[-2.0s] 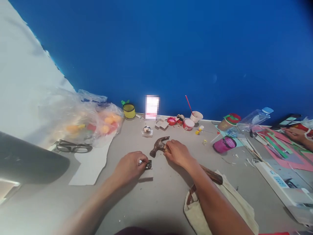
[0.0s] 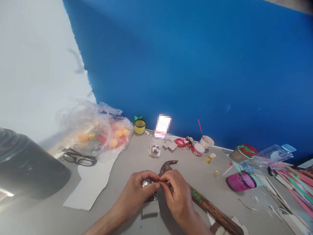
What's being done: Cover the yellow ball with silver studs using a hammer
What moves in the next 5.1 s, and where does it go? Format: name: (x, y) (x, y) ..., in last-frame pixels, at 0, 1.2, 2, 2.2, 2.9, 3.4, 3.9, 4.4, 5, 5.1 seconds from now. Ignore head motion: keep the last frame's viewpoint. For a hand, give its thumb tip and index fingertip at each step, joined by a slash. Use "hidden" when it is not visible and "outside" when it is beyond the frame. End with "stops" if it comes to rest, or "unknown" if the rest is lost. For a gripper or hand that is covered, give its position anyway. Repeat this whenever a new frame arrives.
yellow ball covered with silver studs: (146, 184) (149, 186) (147, 176) (149, 176) (146, 177) (148, 179) (145, 177) stops
left hand: (156, 184)/(160, 185) (159, 190)/(163, 183) (154, 182)/(154, 171) (153, 180)/(155, 168) (151, 184)/(152, 172) (153, 186)/(153, 169) (150, 184)/(150, 173) (151, 185)/(151, 174) (152, 185)/(150, 169) (153, 186)/(151, 169)
right hand: (164, 181)/(160, 185) (162, 179)/(161, 182) (167, 176)/(168, 176) (166, 179)/(167, 180) (165, 181)/(167, 180) (165, 181)/(166, 180) (165, 181)/(166, 180) (170, 175)/(171, 176) (176, 163)/(177, 163) (168, 172)/(168, 170)

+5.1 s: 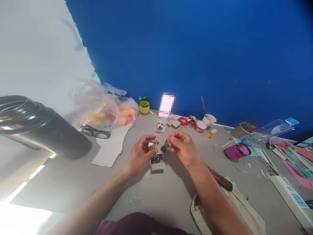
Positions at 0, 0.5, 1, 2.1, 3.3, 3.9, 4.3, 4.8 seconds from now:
small silver stud: (165, 142) (161, 143) (158, 140) (156, 144) (155, 145) stops
right hand: (170, 137)/(171, 138) (163, 142)/(163, 143) (159, 139)/(158, 140) (157, 145)/(157, 146) (157, 145)/(160, 145) (156, 144)/(157, 145) (156, 145)/(156, 145) (153, 145)/(155, 145)

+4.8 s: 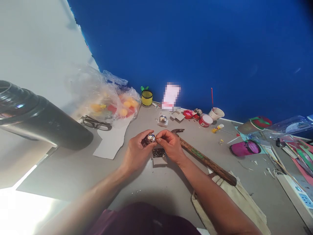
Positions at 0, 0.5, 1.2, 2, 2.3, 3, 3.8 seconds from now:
claw hammer with wooden handle: (198, 155) (198, 155) (201, 151) (190, 138) (194, 137) (177, 135) (201, 158)
right hand: (156, 139)/(158, 140) (156, 139)/(156, 140) (183, 141)/(183, 141) (176, 135)/(167, 130) (177, 135)/(171, 131) (178, 140)/(180, 140) (159, 152)/(158, 154)

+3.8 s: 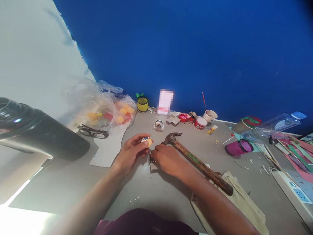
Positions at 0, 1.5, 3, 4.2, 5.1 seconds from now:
claw hammer with wooden handle: (193, 159) (193, 159) (193, 159) (181, 133) (185, 133)
left hand: (150, 142)/(150, 137) (154, 149)/(153, 138) (151, 148)/(151, 141) stops
right hand: (156, 157)/(156, 159) (154, 147)/(155, 147) (151, 147)/(155, 148) (175, 139)/(182, 143) (176, 137)/(176, 139)

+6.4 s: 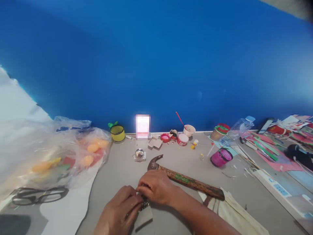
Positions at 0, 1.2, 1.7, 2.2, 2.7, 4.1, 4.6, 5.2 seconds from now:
yellow ball covered with silver studs: hidden hidden (126, 193) (123, 192) (127, 198) (130, 205) (129, 192) (129, 198)
small silver stud: hidden hidden hidden (136, 187) hidden (144, 181) (138, 191) (134, 199)
left hand: (138, 203)/(142, 208) (139, 205)/(142, 213) (132, 193)/(138, 196) (133, 191)/(136, 196) (138, 192)/(139, 199) (135, 211)/(140, 207) (138, 199)/(137, 188) (136, 202)/(136, 196)
right hand: (136, 190)/(140, 191) (142, 183)/(143, 188) (136, 187)/(136, 188) (137, 187)/(139, 192) (136, 192)/(140, 190) (143, 179)/(147, 177) (138, 192)/(140, 189) (133, 203)/(137, 199)

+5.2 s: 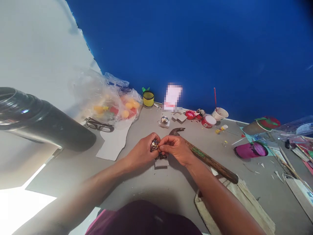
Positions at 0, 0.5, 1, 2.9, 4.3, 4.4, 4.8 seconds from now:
yellow ball covered with silver studs: (154, 145) (154, 145) (153, 143) hidden (150, 138) stops
claw hammer with wooden handle: (200, 154) (200, 154) (200, 154) (185, 143) (201, 160) stops
right hand: (158, 149)/(160, 148) (156, 147)/(159, 148) (157, 146)/(157, 147) (175, 140)/(172, 139) (161, 153)/(162, 156) (161, 153)/(161, 156) (161, 151)/(159, 153)

